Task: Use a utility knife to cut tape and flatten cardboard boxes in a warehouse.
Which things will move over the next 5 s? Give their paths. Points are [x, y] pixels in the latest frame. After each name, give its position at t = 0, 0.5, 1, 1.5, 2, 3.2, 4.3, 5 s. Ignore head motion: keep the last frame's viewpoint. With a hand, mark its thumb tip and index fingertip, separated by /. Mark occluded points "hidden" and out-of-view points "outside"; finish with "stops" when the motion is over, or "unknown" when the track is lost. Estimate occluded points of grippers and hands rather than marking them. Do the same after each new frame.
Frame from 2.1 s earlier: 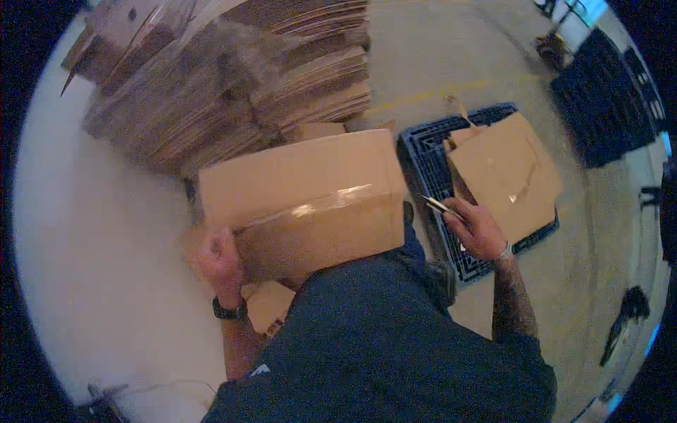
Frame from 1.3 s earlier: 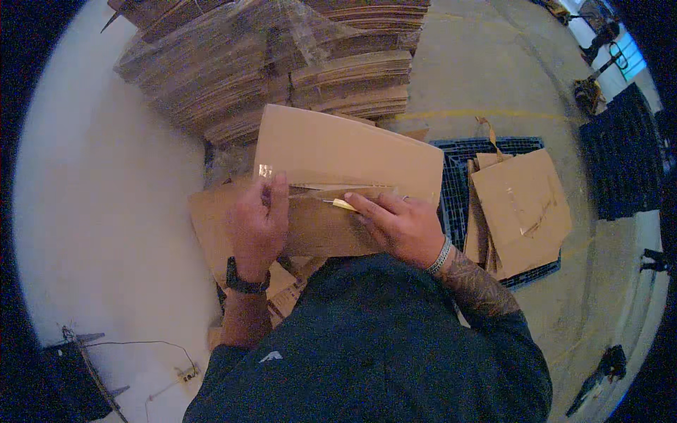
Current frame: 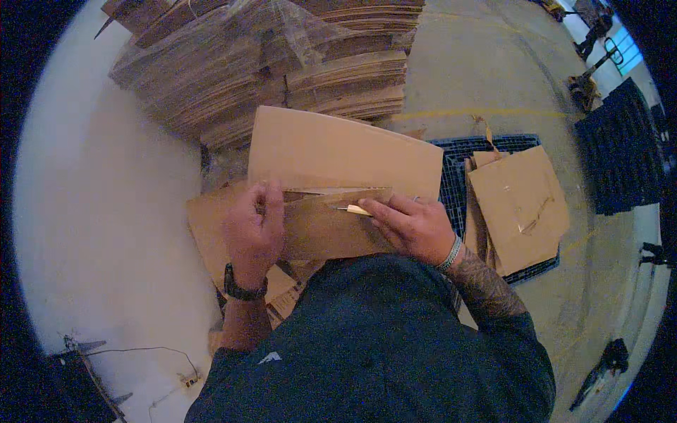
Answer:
utility knife: [358, 210] [361, 210] [380, 207] [422, 201] [466, 175] [431, 179] [364, 202] [420, 212]
printed cardboard box with clear tape: [343, 187] [343, 188] [330, 194] [322, 189] [351, 189] [372, 193] [369, 184] [397, 180]
left hand: [278, 183]/[274, 198] [276, 188]/[272, 206] [262, 192]/[263, 204] [249, 191]/[250, 193] [270, 188]/[271, 199] [337, 252]/[327, 240] [326, 178]/[313, 153] [337, 179]/[341, 165]
right hand: [382, 224]/[368, 201] [382, 223]/[368, 203] [402, 222]/[390, 201] [438, 213]/[433, 200] [471, 189]/[475, 189] [428, 192]/[431, 189] [372, 223]/[375, 221] [429, 227]/[426, 211]

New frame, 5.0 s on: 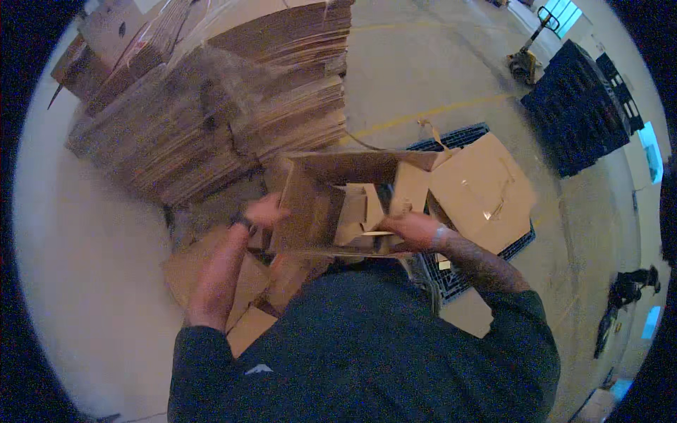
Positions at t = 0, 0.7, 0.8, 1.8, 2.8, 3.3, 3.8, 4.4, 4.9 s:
utility knife: [378, 233] [460, 217] [466, 218] [394, 218] [389, 233] [396, 236] [498, 208] [461, 218] [444, 237]
printed cardboard box with clear tape: [351, 204] [393, 211] [403, 209] [471, 170] stops
small open cardboard sleeve: hidden hidden hidden [360, 209] [377, 217] [403, 218] [489, 182] [464, 197] [464, 197]
cardboard box with orange tape: hidden [344, 179] [344, 179] [344, 179] [344, 179] [344, 179] [344, 179] [354, 191] [353, 188]
left hand: [293, 219]/[294, 204] [365, 217]/[382, 206] [378, 200]/[394, 188] [337, 241]/[334, 237] [374, 219]/[367, 214] [377, 224]/[383, 229] [347, 187]/[340, 191] [361, 225]/[356, 226] [294, 232]/[290, 226]
right hand: [390, 244]/[383, 230] [468, 227]/[467, 206] [475, 226]/[473, 209] [386, 219]/[395, 222] [387, 241]/[388, 238] [392, 254]/[399, 229] [494, 213]/[498, 201] [455, 219]/[463, 216] [442, 240]/[445, 241]

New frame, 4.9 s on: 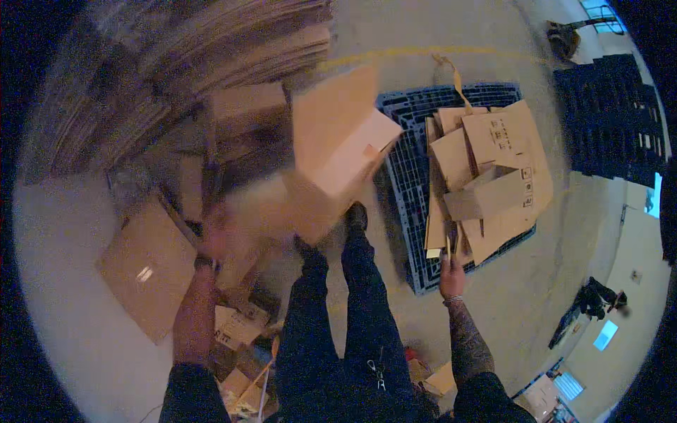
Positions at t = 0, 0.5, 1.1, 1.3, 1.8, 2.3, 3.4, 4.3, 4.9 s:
utility knife: [449, 250] [405, 235] [410, 227] [395, 201] [363, 194] [392, 203] [387, 181] [380, 290] [469, 268]
cardboard box with orange tape: [328, 159] [308, 159] [343, 162] [349, 160] [341, 156] [341, 158] [329, 178] [365, 405] [285, 275]
left hand: [234, 221]/[229, 209] [331, 165]/[318, 136] [317, 199]/[322, 179] [310, 210]/[306, 195] [324, 191]/[312, 170] [324, 196]/[311, 171] [317, 201]/[310, 196] [199, 378]/[177, 312] [58, 342]/[61, 301]
right hand: [445, 257]/[447, 254] [408, 251]/[409, 240] [416, 244]/[415, 232] [408, 216]/[404, 204] [381, 202]/[374, 191] [399, 205]/[398, 198] [388, 201]/[392, 188] [401, 305]/[409, 292] [465, 287]/[459, 275]

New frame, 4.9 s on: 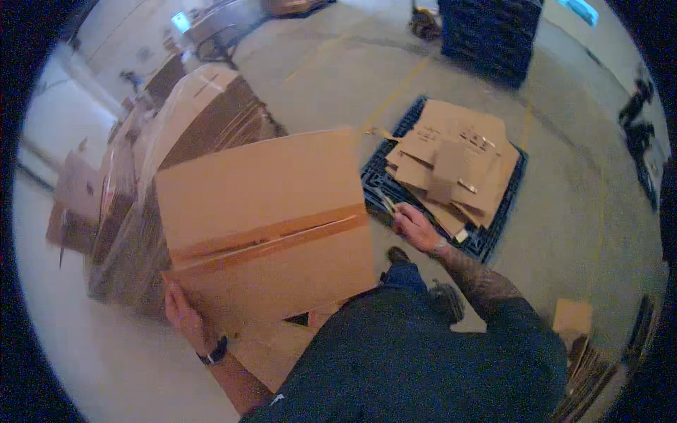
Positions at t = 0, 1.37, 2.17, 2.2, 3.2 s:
utility knife: [388, 204] [333, 257] hidden hidden [413, 157]
cardboard box with orange tape: [270, 233] [295, 258] [298, 257] [299, 253] [406, 199]
left hand: [173, 284]/[180, 282] [185, 354]/[199, 353] [264, 311]/[264, 285] [268, 306]/[266, 282] [306, 273]/[315, 246]
right hand: [397, 214]/[395, 214] [356, 273]/[340, 246] [321, 295]/[320, 290] [317, 297]/[316, 292] [421, 171]/[427, 153]

